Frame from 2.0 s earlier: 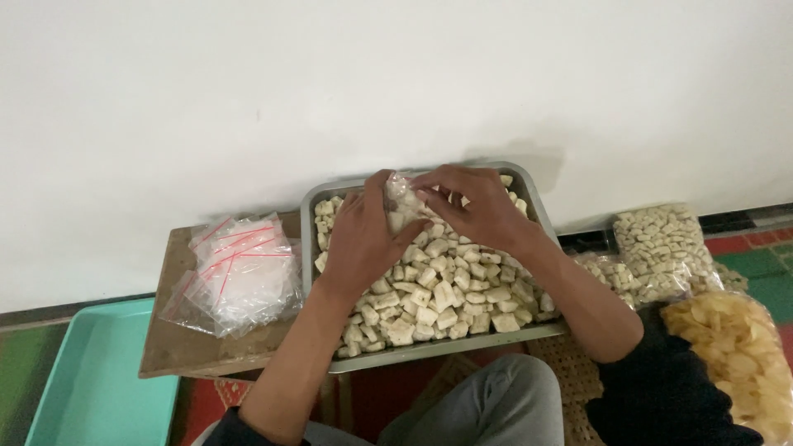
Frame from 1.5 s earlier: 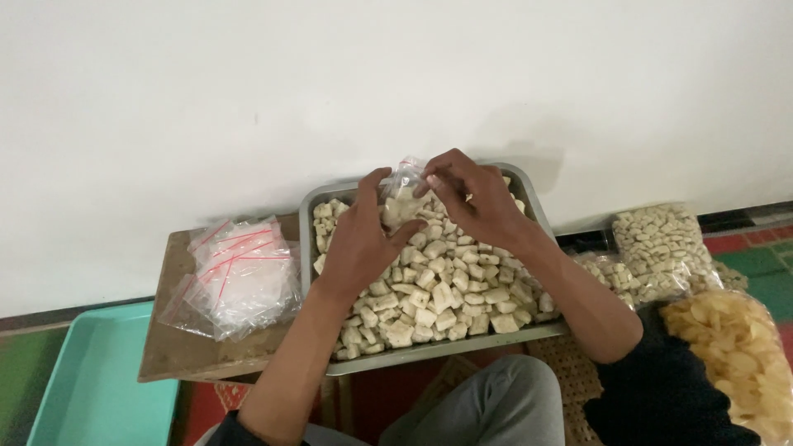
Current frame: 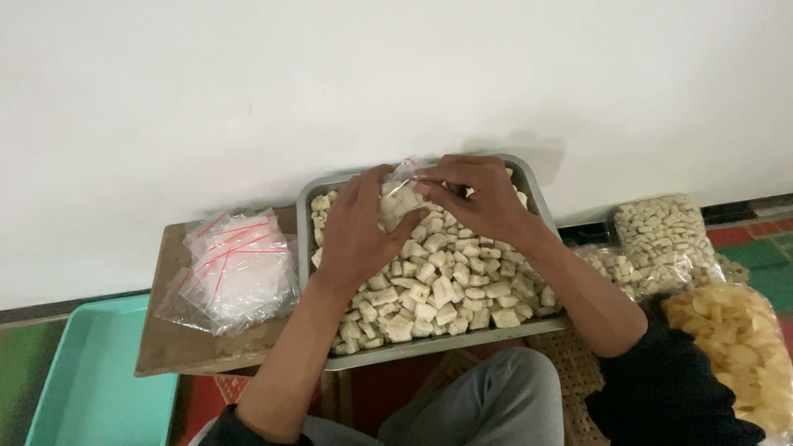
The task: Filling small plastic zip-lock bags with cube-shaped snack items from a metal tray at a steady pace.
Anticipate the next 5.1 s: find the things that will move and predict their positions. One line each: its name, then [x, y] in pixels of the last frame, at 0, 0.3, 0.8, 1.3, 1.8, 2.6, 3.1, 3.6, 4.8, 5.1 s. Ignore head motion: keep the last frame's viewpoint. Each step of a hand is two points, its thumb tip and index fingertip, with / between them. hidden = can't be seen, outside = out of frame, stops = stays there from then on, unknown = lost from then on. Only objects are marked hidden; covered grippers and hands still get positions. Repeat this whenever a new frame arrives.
left hand: [422, 213]/[394, 164] [421, 208]/[400, 154] [415, 200]/[383, 150] [421, 201]/[386, 154] [421, 205]/[390, 160] [424, 210]/[398, 163] [427, 213]/[400, 161] [426, 218]/[399, 165] [417, 198]/[386, 159] [417, 196]/[386, 159]
right hand: [422, 184]/[411, 170] [423, 193]/[413, 169] [471, 153]/[473, 155] [475, 188]/[471, 180] [439, 186]/[440, 171] [428, 189]/[430, 176] [421, 191]/[420, 183] [418, 190]/[420, 185] [444, 205]/[440, 190] [440, 184]/[439, 164]

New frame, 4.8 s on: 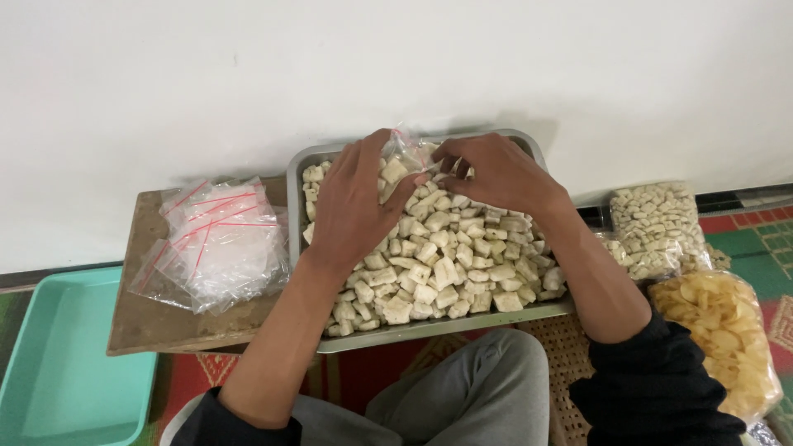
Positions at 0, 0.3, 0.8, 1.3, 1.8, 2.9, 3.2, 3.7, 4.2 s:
small clear zip-lock bag with snack cubes: [400, 161] [401, 160] [405, 165] [408, 165] [408, 170] [401, 177] [399, 180] [403, 172] [397, 163]
left hand: [423, 175]/[391, 130] [423, 173]/[391, 130] [423, 178]/[397, 134] [424, 188]/[400, 140] [420, 189]/[407, 142] [410, 202]/[385, 129] [418, 202]/[389, 130] [417, 189]/[395, 141] [396, 174]/[377, 151]
right hand: [447, 183]/[443, 168] [445, 161]/[445, 139] [432, 156]/[428, 146] [427, 159]/[425, 145] [408, 170]/[413, 173] [424, 187]/[404, 170] [420, 171]/[418, 166] [424, 156]/[420, 154] [460, 147]/[460, 143]

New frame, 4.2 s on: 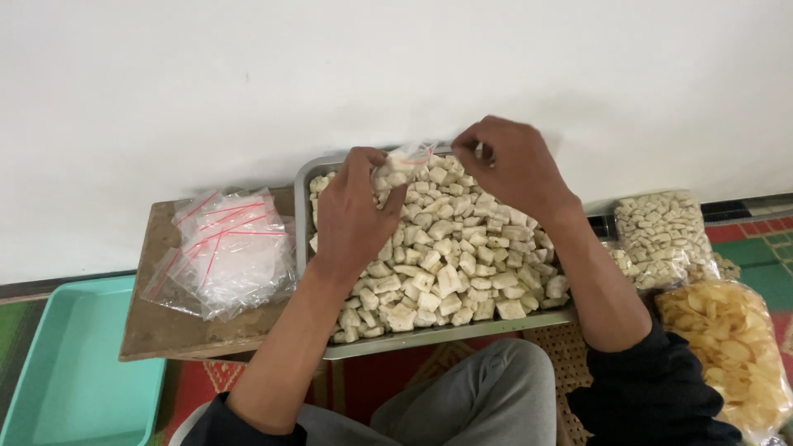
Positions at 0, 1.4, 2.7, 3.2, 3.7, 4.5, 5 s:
small clear zip-lock bag with snack cubes: [399, 168] [406, 166] [404, 180] [403, 184] [402, 180] [410, 178] [418, 175]
pale snack cube: hidden [442, 138] [411, 185] hidden hidden hidden hidden
left hand: [399, 180]/[380, 157] [420, 184]/[392, 145] [417, 195]/[392, 158] [420, 200]/[390, 148] [423, 203]/[392, 148] [425, 202]/[401, 160] [435, 208]/[403, 164]
right hand: [462, 151]/[461, 148] [460, 141]/[453, 118] [425, 172]/[420, 166] [424, 171]/[420, 165] [424, 171]/[423, 165] [428, 164]/[426, 169] [435, 158]/[422, 162]

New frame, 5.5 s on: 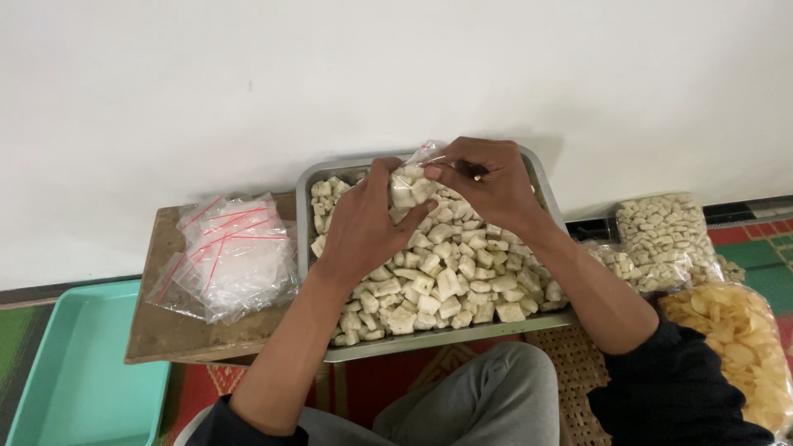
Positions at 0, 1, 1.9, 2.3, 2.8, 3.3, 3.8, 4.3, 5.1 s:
small clear zip-lock bag with snack cubes: [414, 178] [411, 173] [414, 182] [400, 171] [396, 170] [398, 173] [400, 171] [404, 177] [402, 181]
pale snack cube: hidden hidden hidden hidden hidden hidden hidden [433, 142] [400, 169]
left hand: [431, 202]/[401, 163] [424, 190]/[393, 161] [433, 204]/[407, 167] [419, 185]/[386, 150] [420, 183]/[382, 155] [426, 186]/[384, 159] [431, 188]/[386, 158] [425, 193]/[387, 162] [425, 203]/[392, 169]
right hand: [427, 167]/[428, 167] [445, 151]/[442, 150] [425, 169]/[414, 171] [457, 133]/[450, 132] [455, 175]/[463, 170] [456, 176]/[450, 167] [453, 177]/[451, 169] [438, 152]/[436, 131] [422, 170]/[414, 163]

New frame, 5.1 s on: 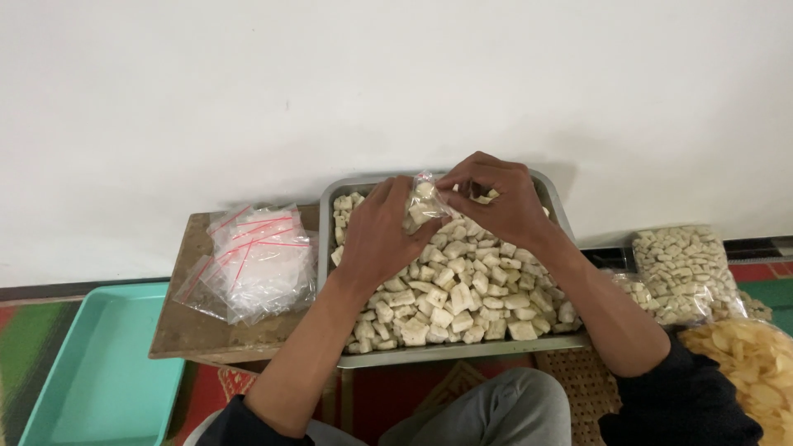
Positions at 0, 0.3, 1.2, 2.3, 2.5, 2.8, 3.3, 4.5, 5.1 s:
small clear zip-lock bag with snack cubes: [426, 201] [426, 203] [430, 200] [430, 201] [430, 202] [433, 208] [429, 208] [435, 190] [422, 129]
left hand: [446, 222]/[417, 189] [445, 222]/[419, 189] [443, 221]/[425, 181] [418, 189]/[420, 182] [410, 186]/[414, 184] [412, 187]/[414, 191] [417, 190]/[419, 200] [412, 187]/[416, 192] [354, 193]/[344, 171]
right hand: [446, 191]/[439, 184] [437, 197]/[437, 188] [442, 193]/[439, 181] [450, 184]/[442, 180] [449, 184]/[443, 182] [452, 184]/[451, 185] [443, 191]/[441, 192] [453, 179]/[449, 176] [425, 155]/[431, 118]

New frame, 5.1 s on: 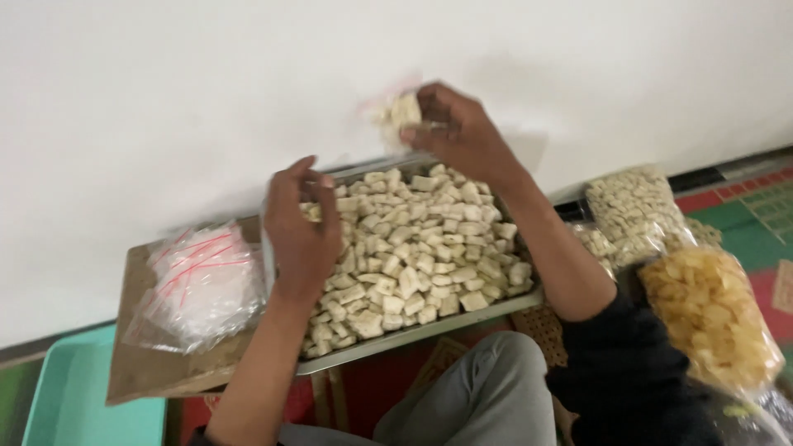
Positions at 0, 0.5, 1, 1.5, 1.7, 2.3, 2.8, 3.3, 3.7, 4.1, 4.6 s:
small clear zip-lock bag with snack cubes: [394, 114] [472, 101] [495, 219] [441, 352] [441, 352] [441, 352] [441, 352] [441, 352] [441, 352] [441, 352] hidden
empty clear zip-lock bag with red strip: hidden hidden hidden hidden hidden [282, 258] [281, 255] [345, 212] [392, 204] [395, 195] [422, 166]
right hand: [400, 141]/[405, 102] [478, 139]/[485, 111] [485, 235]/[497, 241] [560, 250]/[565, 255] [585, 231]/[599, 217] [294, 247]/[303, 238] [299, 248]/[308, 239] [371, 184]/[364, 172] [421, 187]/[416, 183] [422, 202]/[424, 190] [423, 207]/[422, 200]

